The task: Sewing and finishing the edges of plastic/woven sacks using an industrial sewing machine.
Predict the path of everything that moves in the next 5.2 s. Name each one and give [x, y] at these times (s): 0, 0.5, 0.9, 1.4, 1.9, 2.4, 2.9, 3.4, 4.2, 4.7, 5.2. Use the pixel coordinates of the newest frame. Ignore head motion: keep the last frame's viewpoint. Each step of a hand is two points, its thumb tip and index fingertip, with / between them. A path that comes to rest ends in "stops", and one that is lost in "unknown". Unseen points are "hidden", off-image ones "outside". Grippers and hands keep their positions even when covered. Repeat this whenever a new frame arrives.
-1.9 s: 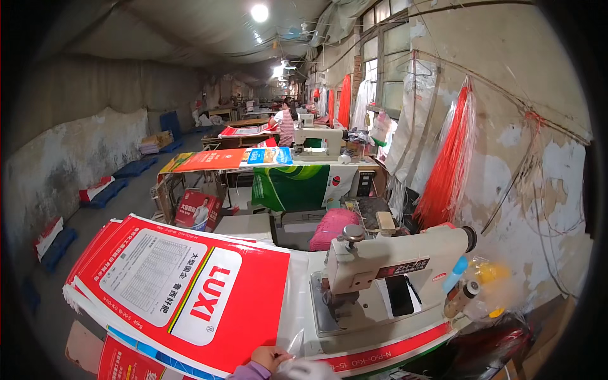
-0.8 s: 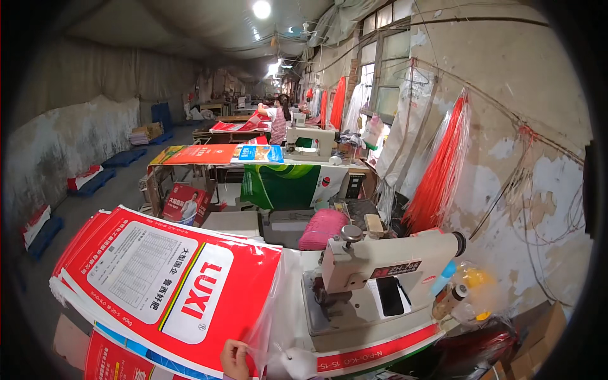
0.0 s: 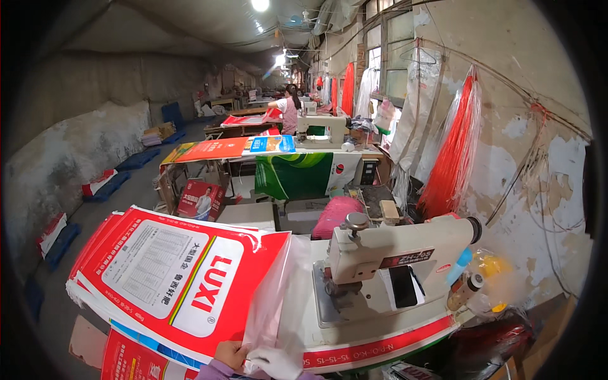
red LUXI woven sack with plastic liner: [181, 275] [183, 282] [189, 305] [184, 305] [177, 297] [270, 333] [274, 295] [252, 303] [260, 297] [238, 281] [248, 293]
left hand: [254, 353]/[246, 353] [241, 371]/[238, 368] outside outside [138, 211]/[137, 206] [306, 279]/[314, 280] [303, 309]/[309, 303] outside outside outside/[321, 375] [318, 366]/[304, 358]
right hand: [253, 360]/[250, 356] [253, 362]/[256, 358] [292, 311]/[302, 304] [302, 310]/[301, 305] outside/[239, 370] outside outside/[330, 374] [301, 359]/[295, 354] [312, 359]/[322, 343] [305, 324]/[309, 315] [305, 374]/[298, 367]

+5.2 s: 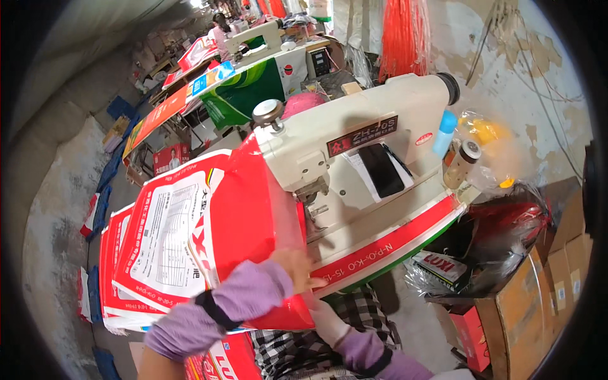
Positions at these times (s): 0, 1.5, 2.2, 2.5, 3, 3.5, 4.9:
red LUXI woven sack with plastic liner: [209, 237] [223, 238] [201, 233] [190, 242] [170, 237] [195, 261] [186, 222]
left hand: [313, 291]/[295, 285] [303, 332]/[313, 318] [165, 149]/[168, 160] [157, 153]/[160, 166] [96, 250]/[93, 252] [260, 224]/[261, 214] [181, 294]/[180, 277]
right hand: [298, 306]/[291, 299] [295, 241]/[299, 221] [308, 302]/[302, 289] [303, 306]/[294, 297] [275, 320]/[267, 313] [310, 324]/[313, 324] [275, 283]/[276, 281]

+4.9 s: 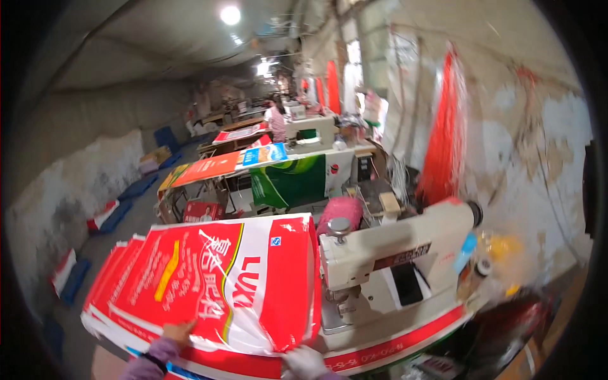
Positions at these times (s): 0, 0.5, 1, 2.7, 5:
red LUXI woven sack with plastic liner: [219, 280] [182, 310] [92, 355] outside outside
red LUXI woven sack with plastic liner: [204, 356] [204, 356] [204, 356] [183, 304] [208, 326]
left hand: [182, 337]/[186, 322] outside outside [281, 341]/[283, 339] outside
right hand: [287, 355]/[287, 353] [284, 327]/[287, 310] outside [293, 339]/[295, 338] [323, 317]/[335, 308]

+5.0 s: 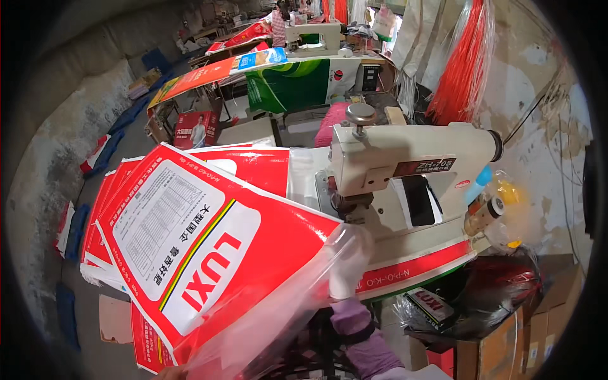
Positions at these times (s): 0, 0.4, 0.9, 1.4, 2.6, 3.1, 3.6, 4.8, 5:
red LUXI woven sack with plastic liner: [204, 252] [205, 251] [193, 254] [259, 256] [254, 218] [245, 228] [251, 208] [239, 236] [240, 238]
left hand: [179, 372]/[182, 367] [161, 362]/[159, 362] [139, 350]/[137, 341] [292, 182]/[304, 179] [266, 305]/[271, 303] [306, 334]/[305, 330] [310, 331]/[301, 323] [297, 346]/[290, 339] [314, 349]/[304, 336]
right hand: [337, 239]/[351, 229] [330, 265]/[328, 257] [292, 275]/[283, 268] [367, 322]/[366, 309] [308, 270]/[305, 259] [318, 270]/[327, 253] [326, 255]/[330, 245] [326, 318]/[326, 296] [335, 321]/[330, 302]

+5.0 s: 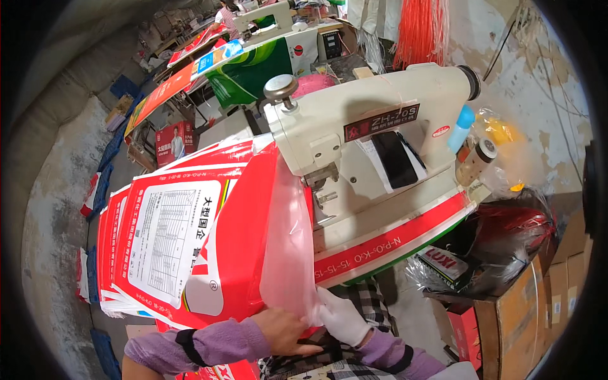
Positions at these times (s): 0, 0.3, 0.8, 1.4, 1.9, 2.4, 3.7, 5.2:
red LUXI woven sack with plastic liner: [209, 242] [212, 245] [214, 245] [215, 223] [216, 187] [181, 180] [187, 262] [170, 359]
left hand: [306, 338]/[294, 326] [296, 339]/[297, 331] [327, 347]/[317, 341] [319, 323]/[322, 310] [181, 119]/[183, 121] [90, 188]/[90, 198] [322, 290]/[321, 263] outside
right hand: [321, 307]/[314, 287] [320, 307]/[315, 294] [312, 232]/[320, 205] [300, 221]/[302, 225] [316, 244]/[313, 228] [297, 265]/[294, 255] [329, 316]/[331, 316] [229, 328]/[212, 321]

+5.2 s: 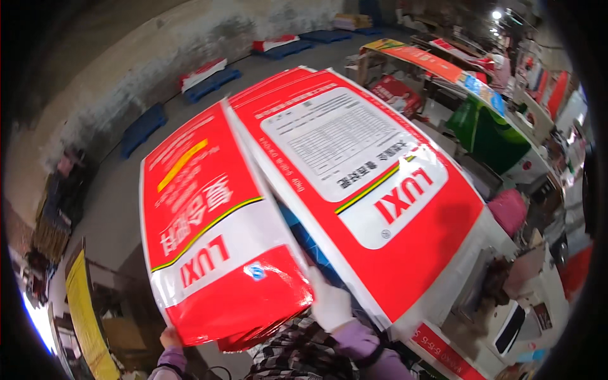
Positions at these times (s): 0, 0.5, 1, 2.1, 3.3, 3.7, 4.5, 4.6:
red LUXI woven sack with plastic liner: [214, 228] [235, 260] [243, 254] stops
red LUXI woven sack with plastic liner: [361, 176] [361, 176] [361, 176] [374, 171] [355, 174] [355, 174] [354, 164] [358, 165]
left hand: [175, 328]/[176, 330] [208, 344]/[204, 342] [346, 287]/[356, 276] [422, 278]/[420, 282] [301, 276]/[300, 262] [345, 300]/[350, 296] [412, 280]/[401, 280] [413, 283]/[402, 285]
right hand: [321, 292]/[316, 271] [328, 293]/[327, 294] [310, 334]/[312, 332] [432, 303]/[438, 304] [416, 302]/[416, 304] [407, 300]/[408, 301] [393, 321]/[399, 318] [391, 320]/[397, 316]

